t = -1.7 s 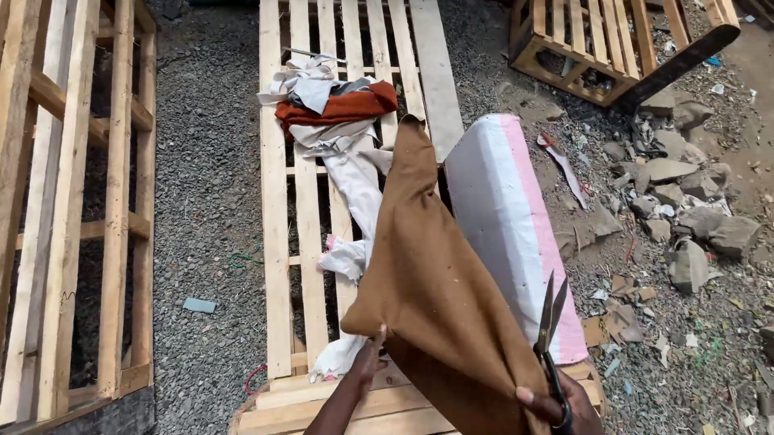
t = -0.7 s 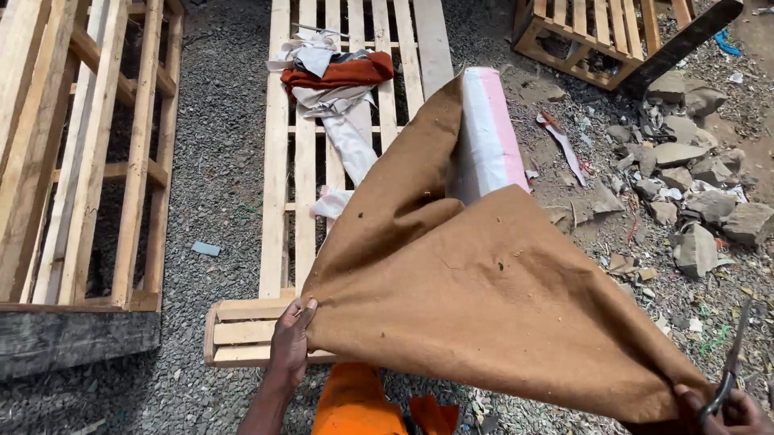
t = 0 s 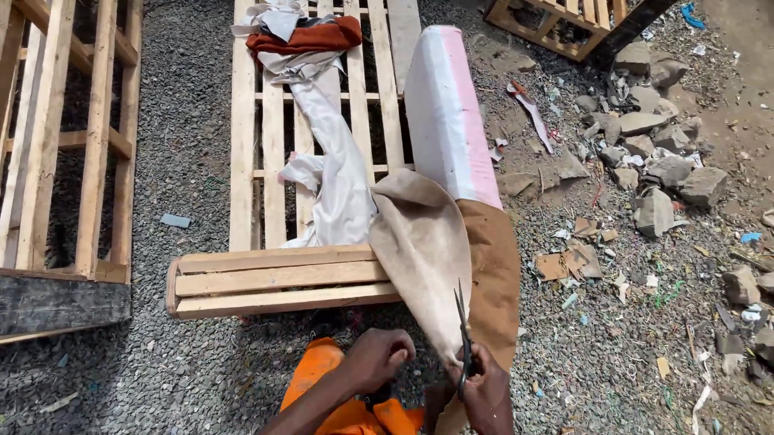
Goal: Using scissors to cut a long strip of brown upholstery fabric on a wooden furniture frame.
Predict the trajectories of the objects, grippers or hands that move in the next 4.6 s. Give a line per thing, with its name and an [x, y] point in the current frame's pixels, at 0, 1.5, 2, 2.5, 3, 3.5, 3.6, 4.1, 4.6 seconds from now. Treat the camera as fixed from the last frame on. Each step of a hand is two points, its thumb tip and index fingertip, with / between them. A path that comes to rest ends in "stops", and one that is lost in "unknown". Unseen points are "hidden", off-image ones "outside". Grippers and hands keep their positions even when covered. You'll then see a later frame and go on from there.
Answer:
black-handled scissors: [464, 341] [430, 291] [390, 382] [361, 379] [363, 360] [343, 348] [349, 347] [337, 350] [335, 345]
brown upholstery fabric: [453, 266] [354, 240] [349, 278] [339, 280] [337, 282] [334, 277] [337, 279] [345, 277] [339, 279]
left hand: [401, 353]/[412, 358] [208, 322]/[217, 312] [333, 357]/[327, 364] [336, 325]/[339, 341] [345, 333]/[350, 355] [349, 346]/[346, 358] [348, 348]/[345, 365] [347, 364]/[340, 384] [278, 332]/[272, 345]
right hand: [446, 366]/[454, 358] [445, 320]/[447, 308] [382, 405]/[382, 425] [355, 392]/[351, 411] [365, 376]/[356, 386] [342, 354]/[349, 392] [347, 361]/[348, 386] [339, 353]/[338, 390] [330, 356]/[343, 379]

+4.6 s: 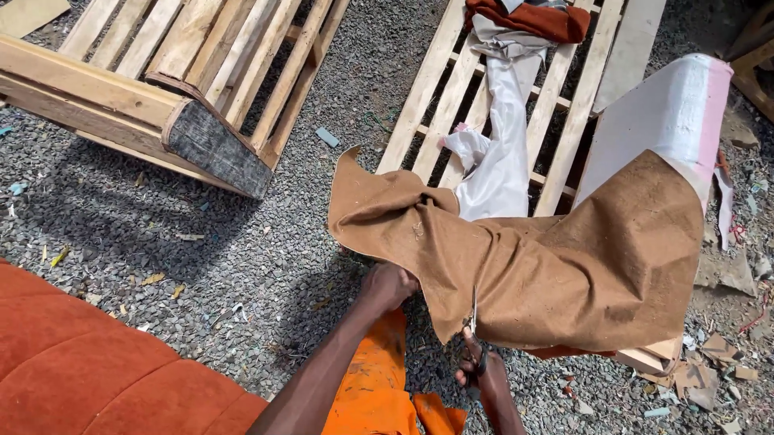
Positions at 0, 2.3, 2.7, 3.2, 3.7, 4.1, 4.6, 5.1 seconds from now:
black-handled scissors: [473, 326] [475, 323] [470, 321] [474, 312] [468, 302] [471, 284] [472, 276] [468, 273]
left hand: [416, 284]/[405, 292] [471, 316]/[456, 323] [466, 318]/[452, 326] [466, 325]/[456, 333] [459, 328]/[445, 334] [455, 330]/[455, 323] [448, 339]/[445, 336] [432, 354]/[428, 345]
right hand: [465, 334]/[467, 361] [478, 319]/[459, 355] [465, 325]/[461, 359] [477, 310]/[457, 342] [477, 294]/[458, 322] [469, 285]/[465, 308] [469, 280]/[455, 299] [467, 274]/[460, 290]

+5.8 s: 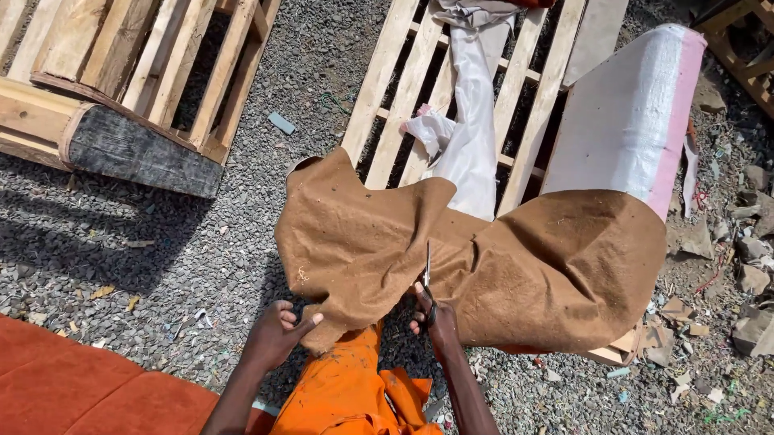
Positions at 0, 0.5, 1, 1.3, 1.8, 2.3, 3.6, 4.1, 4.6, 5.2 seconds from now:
black-handled scissors: [427, 283] [436, 272] [431, 248] [443, 250] [428, 249] [427, 233] [440, 216] [455, 205] [456, 200] [455, 185]
brown upholstery fabric: [460, 260] [463, 251] [447, 236] [429, 225] [443, 245] [446, 243] [433, 224] [434, 206] [438, 226] [429, 205]
left hand: [319, 313]/[299, 307] [292, 205]/[289, 200] [406, 260]/[408, 279] [439, 237]/[435, 257] [421, 252]/[409, 266] [420, 257]/[419, 270] [426, 271]/[426, 275] [440, 202]/[444, 238] [425, 227]/[422, 251] [429, 208]/[444, 227]
right hand: [416, 288]/[419, 309] [428, 280]/[420, 303] [432, 255]/[429, 287] [445, 241]/[440, 269] [435, 242]/[425, 270] [433, 221]/[428, 260] [463, 198]/[440, 234] [468, 200]/[437, 231] [468, 189]/[453, 224] [473, 172]/[449, 208]

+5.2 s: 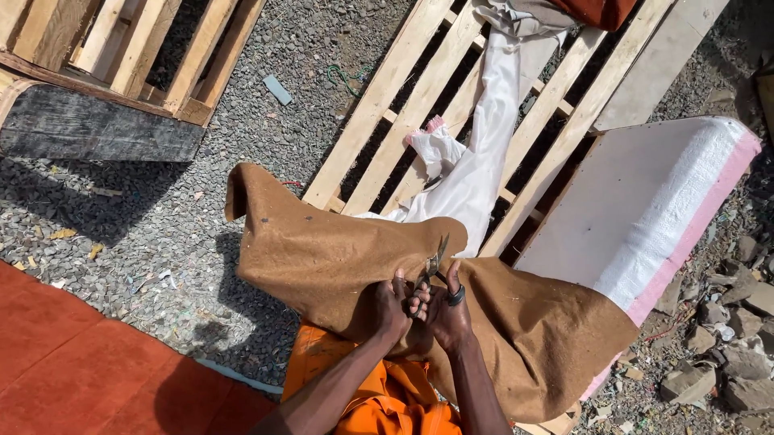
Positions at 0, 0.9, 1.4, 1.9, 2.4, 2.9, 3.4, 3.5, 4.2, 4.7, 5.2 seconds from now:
black-handled scissors: [433, 266] [590, 169] [427, 267] [413, 291] [637, 261] [541, 356] [552, 411] outside [539, 389] [503, 413] [279, 405]
brown upholstery fabric: [405, 266] [369, 262] [345, 254] [330, 264] [393, 248] [411, 257] [484, 316] [480, 348] [469, 313] [398, 306] [382, 305]
left hand: [403, 268]/[413, 294] [382, 288]/[375, 315] [391, 282]/[375, 304] [388, 304]/[384, 295] [302, 172]/[297, 171] [290, 251]/[272, 249] [438, 355]/[419, 363] [458, 353]/[438, 324] [526, 419]/[569, 414] [334, 312]/[328, 299] [295, 335]/[292, 341]
right hand: [455, 260]/[421, 287] [593, 146]/[578, 170] [405, 282]/[415, 271] [402, 320]/[400, 313] [582, 283]/[600, 277] [530, 389]/[532, 375] [511, 432]/[528, 429] outside [511, 433]/[550, 424] [464, 432]/[485, 431] [275, 420]/outside

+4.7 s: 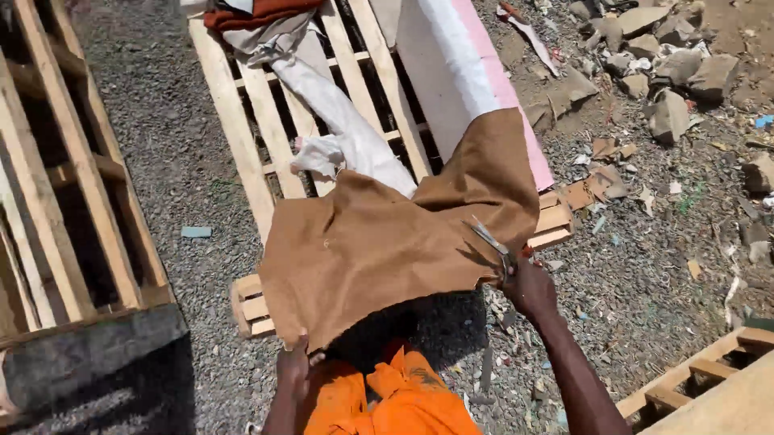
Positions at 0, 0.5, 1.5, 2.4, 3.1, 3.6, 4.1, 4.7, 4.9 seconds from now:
black-handled scissors: [498, 249] [334, 388] [263, 394] [267, 354] [284, 340] [252, 338] [247, 330] [249, 297] [245, 281]
brown upholstery fabric: [363, 260] [350, 269] [306, 291] [337, 279] [366, 261] [354, 263] [324, 265] [317, 263] [309, 262]
left hand: [327, 306]/[323, 308] [319, 347]/[323, 355] [284, 404]/[278, 425] [300, 430]/[301, 421] [293, 334]/[276, 336] [292, 324]/[290, 327] [280, 332]/[282, 347] [296, 346]/[302, 361] [291, 352]/[293, 371]
right hand: [491, 288]/[503, 272] [337, 397]/outside [261, 381]/[279, 420] [270, 362]/[287, 386] [283, 345]/[299, 370] [247, 327]/[261, 349] [243, 306]/[262, 347] [244, 273]/[266, 315] [240, 253]/[262, 295]

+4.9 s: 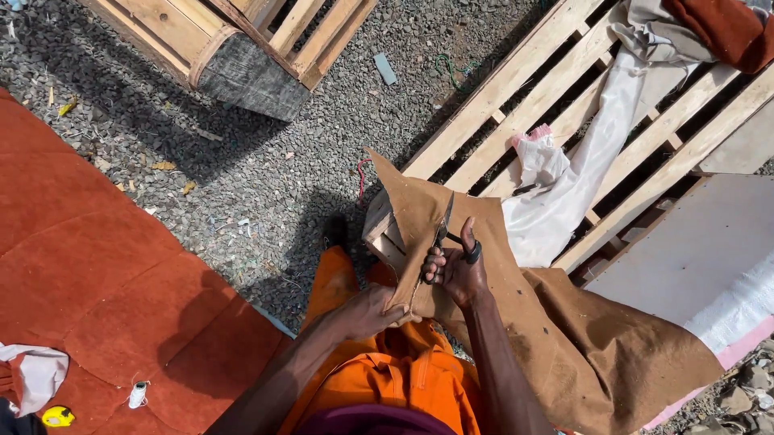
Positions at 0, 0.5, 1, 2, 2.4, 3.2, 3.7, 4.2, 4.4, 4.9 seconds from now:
black-handled scissors: [441, 234] [562, 160] outside [555, 337] [540, 330] [644, 380] [445, 415] [418, 369] [565, 399] [471, 424]
brown upholstery fabric: [490, 284] [472, 286] [538, 323] [500, 299] [504, 309] [525, 304] [505, 342] [501, 359] [516, 350] [477, 353]
long brown fabric strip: hidden hidden [428, 264] [525, 143] stops
left hand: [400, 311]/[386, 322] [352, 349]/[351, 346] [397, 311]/[379, 317] [413, 270]/[386, 237] [418, 306]/[416, 308] [425, 327]/[415, 310] [420, 372]/[417, 350] [408, 346]/[390, 350] [456, 316]/[428, 322] [397, 332]/[374, 329]
right hand: [469, 221]/[434, 254] [616, 137]/[567, 158] outside [521, 339]/[537, 346] [520, 337]/[523, 340] [606, 387]/[609, 394] [431, 417]/[414, 427] [446, 362]/[444, 347] [564, 374]/[571, 368] [445, 396]/[442, 417]

